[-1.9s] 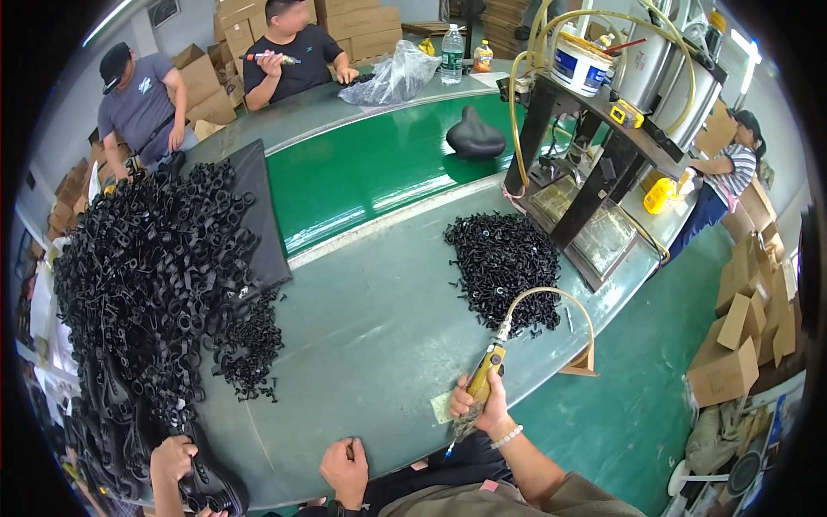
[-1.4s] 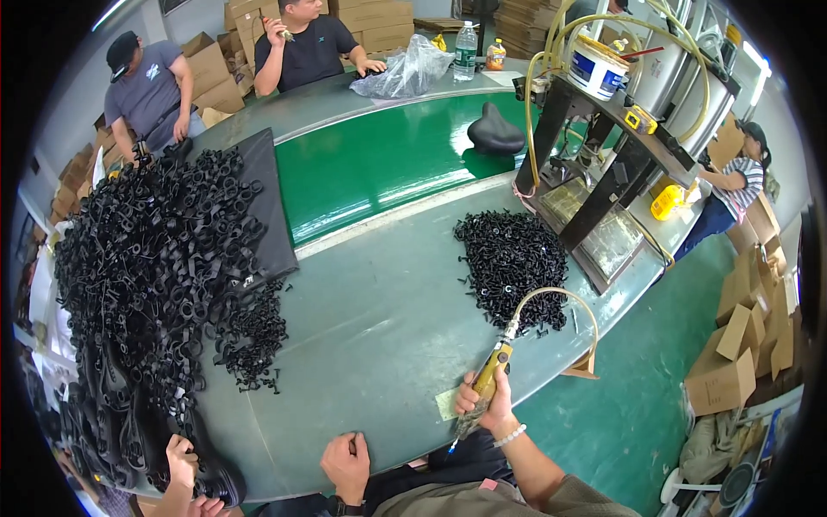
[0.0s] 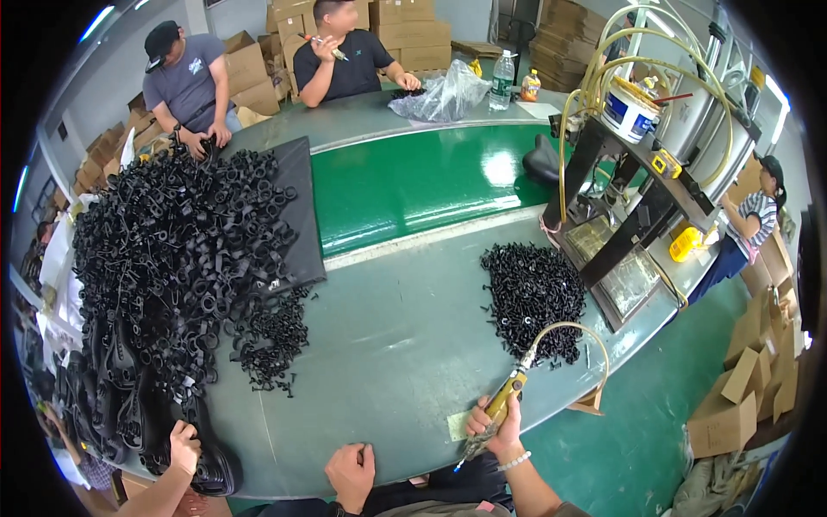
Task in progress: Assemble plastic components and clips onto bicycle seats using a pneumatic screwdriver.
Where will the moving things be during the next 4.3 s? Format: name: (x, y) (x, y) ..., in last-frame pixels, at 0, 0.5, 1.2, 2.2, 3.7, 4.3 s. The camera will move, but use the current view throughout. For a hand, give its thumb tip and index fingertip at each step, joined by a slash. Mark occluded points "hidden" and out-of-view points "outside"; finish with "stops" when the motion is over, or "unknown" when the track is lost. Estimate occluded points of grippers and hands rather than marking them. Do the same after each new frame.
yellow pneumatic screwdriver: (501, 402) (499, 400) (504, 403) (482, 505) (423, 494) (476, 489)
black bicycle seat: (213, 459) (213, 459) (213, 459) (376, 433) (399, 427) (399, 427)
left hand: (368, 448)/(363, 450) (367, 449)/(361, 452) outside (396, 458)/(356, 436) (357, 450)/(343, 432) (378, 465)/(377, 451)
right hand: (517, 393)/(483, 405) (515, 392)/(479, 404) (527, 382)/(490, 392) outside/(442, 483) outside/(378, 475) outside/(441, 471)

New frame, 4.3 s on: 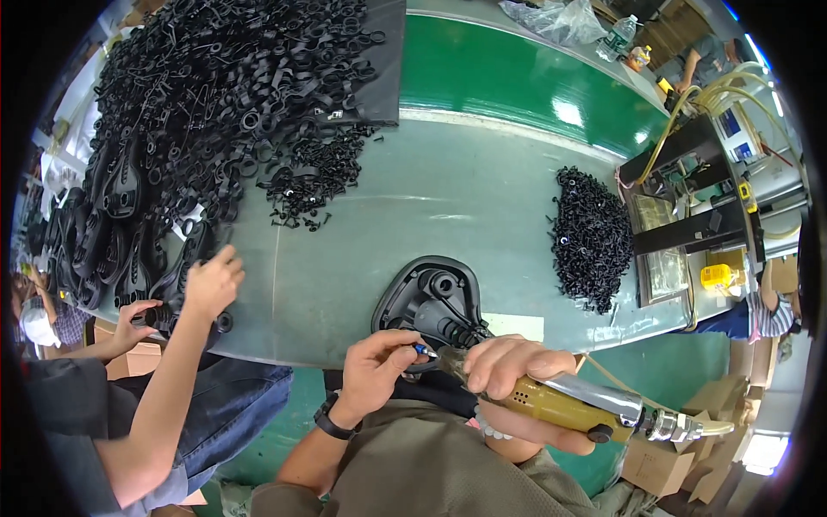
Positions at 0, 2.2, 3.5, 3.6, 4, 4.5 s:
yellow pneumatic screwdriver: (562, 403) (576, 340) (591, 388) (591, 389) (578, 392) (552, 399)
black bicycle seat: (194, 274) (194, 274) (415, 311) stops
left hand: (406, 347)/(410, 330) (463, 285)/(458, 267) (375, 281)/(375, 263) (351, 256)/(345, 238) (337, 237)/(335, 227) (408, 378)/(412, 362)
right hand: (591, 460)/(541, 369) (587, 374)/(562, 308) (614, 432)/(572, 352) (612, 439)/(572, 358) (605, 439)/(554, 361) (598, 447)/(534, 369)

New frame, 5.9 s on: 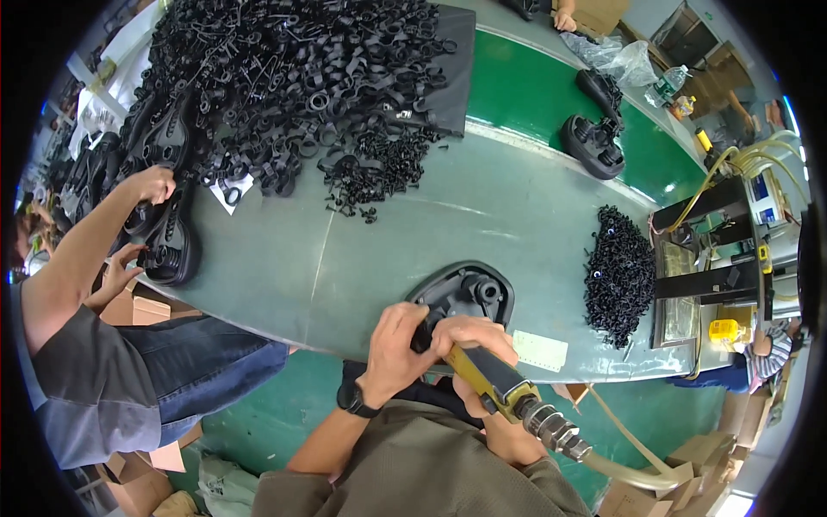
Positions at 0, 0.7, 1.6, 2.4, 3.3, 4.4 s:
yellow pneumatic screwdriver: (494, 379) (599, 410) (599, 371) (596, 334) (574, 352) (628, 386)
black bicycle seat: (463, 300) (481, 307) (473, 328) (476, 321) (574, 133) (574, 133)
left hand: (434, 334)/(422, 309) (448, 308)/(451, 317) (470, 313)/(488, 277) (479, 300)/(492, 275) (479, 232)/(478, 200) (381, 227)/(378, 215)
right hand: (454, 370)/(454, 332) (611, 473)/(607, 374) (595, 433)/(580, 319) (587, 362)/(568, 283) (564, 361)/(564, 321) (649, 434)/(640, 353)

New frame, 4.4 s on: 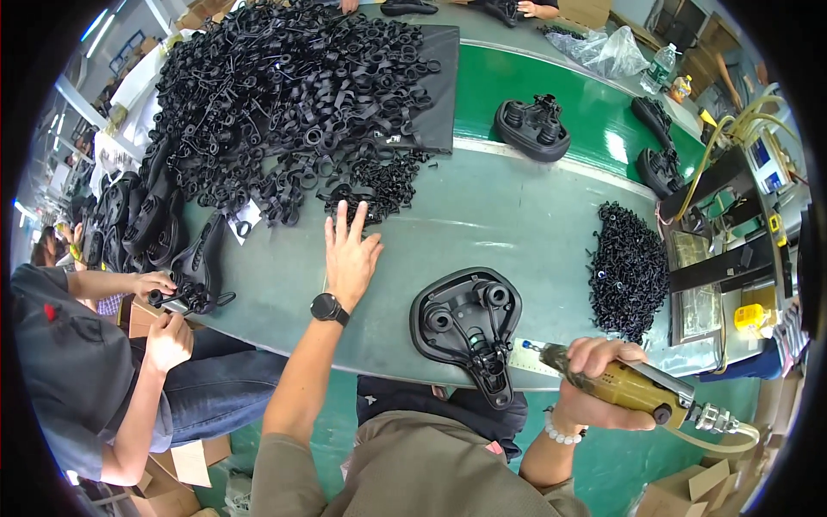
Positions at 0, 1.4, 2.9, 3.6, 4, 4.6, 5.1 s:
yellow pneumatic screwdriver: (620, 385) (506, 379) (592, 405) (534, 302) (608, 325) (582, 354) (573, 361)
black bicycle seat: (468, 327) (466, 308) (472, 311) (467, 333) (524, 206) (487, 70) (487, 70)
left hand: (379, 248)/(375, 237) (447, 334)/(431, 297) (465, 352)/(478, 336) (486, 320)/(512, 290) (510, 191)/(489, 178) (416, 213)/(408, 209) (463, 332)/(469, 321)
right hand: (648, 438)/(630, 348) (512, 445)/(486, 330) (616, 464)/(589, 367) (518, 326)/(502, 279) (621, 385)/(596, 273) (600, 395)/(563, 310) (604, 404)/(562, 322)

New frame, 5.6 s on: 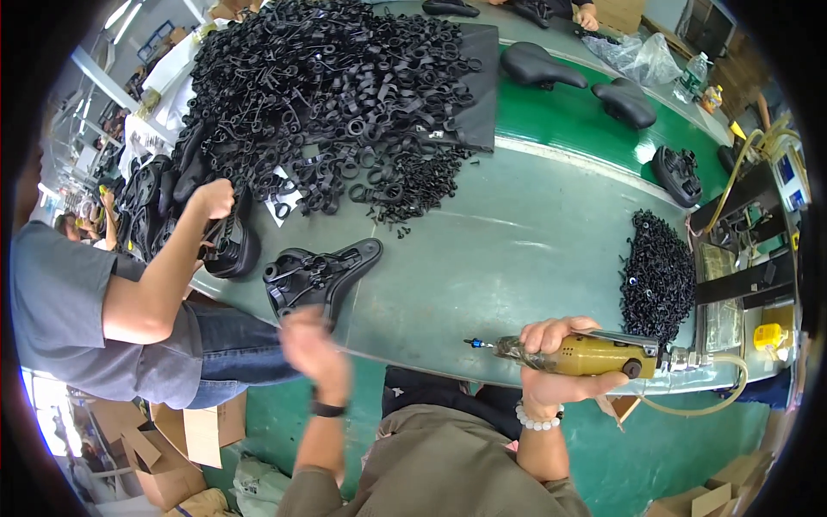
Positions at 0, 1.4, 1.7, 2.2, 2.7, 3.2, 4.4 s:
yellow pneumatic screwdriver: (581, 355) (527, 363) (502, 366) (582, 401) (615, 395) (625, 391) (593, 341)
black bicycle seat: (317, 280) (490, 307) (487, 306) (497, 317) stops
left hand: (310, 322)/(309, 310) (473, 340)/(463, 313) (467, 340)/(456, 310) (408, 224)/(406, 222) (492, 353)/(502, 334) (449, 225)/(443, 212) (486, 265)/(489, 253)
right hand: (629, 389)/(578, 321) (532, 405)/(500, 320) (468, 382)/(468, 326) (592, 451)/(551, 365) (639, 455)/(615, 356) (641, 457)/(629, 349) (600, 399)/(568, 292)

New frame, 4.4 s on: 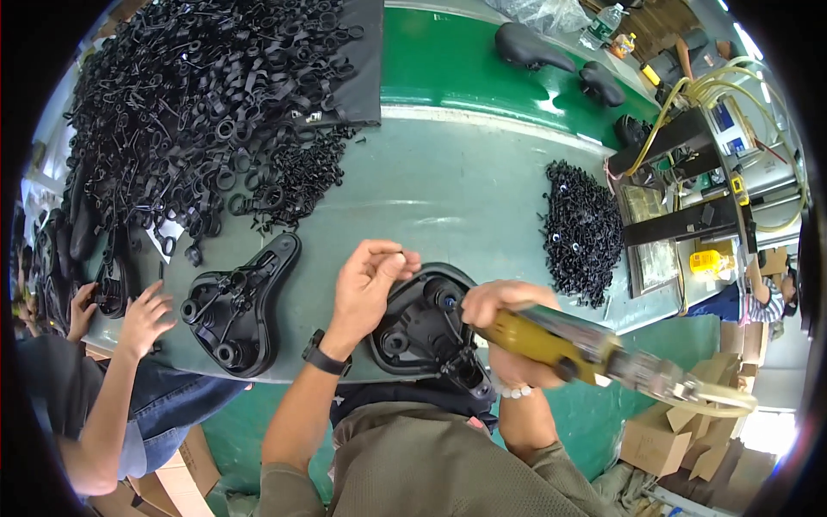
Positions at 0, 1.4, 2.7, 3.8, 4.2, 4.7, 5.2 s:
yellow pneumatic screwdriver: (543, 343) (608, 350) (614, 384) (508, 381) (537, 381) (587, 398) (616, 421)
black bicycle seat: (239, 310) (239, 310) (239, 310) (464, 306) stops
left hand: (400, 259)/(401, 244) (448, 148)/(449, 150) (310, 215)/(307, 209) (414, 316)/(432, 295) (406, 308)/(412, 300) (447, 370)/(452, 352) (469, 318)/(468, 274)
right hand: (561, 401)/(504, 290) (645, 367)/(609, 325) (646, 429)/(621, 344) (486, 408)/(488, 338) (523, 422)/(512, 330) (620, 444)/(583, 367) (628, 477)/(635, 394)

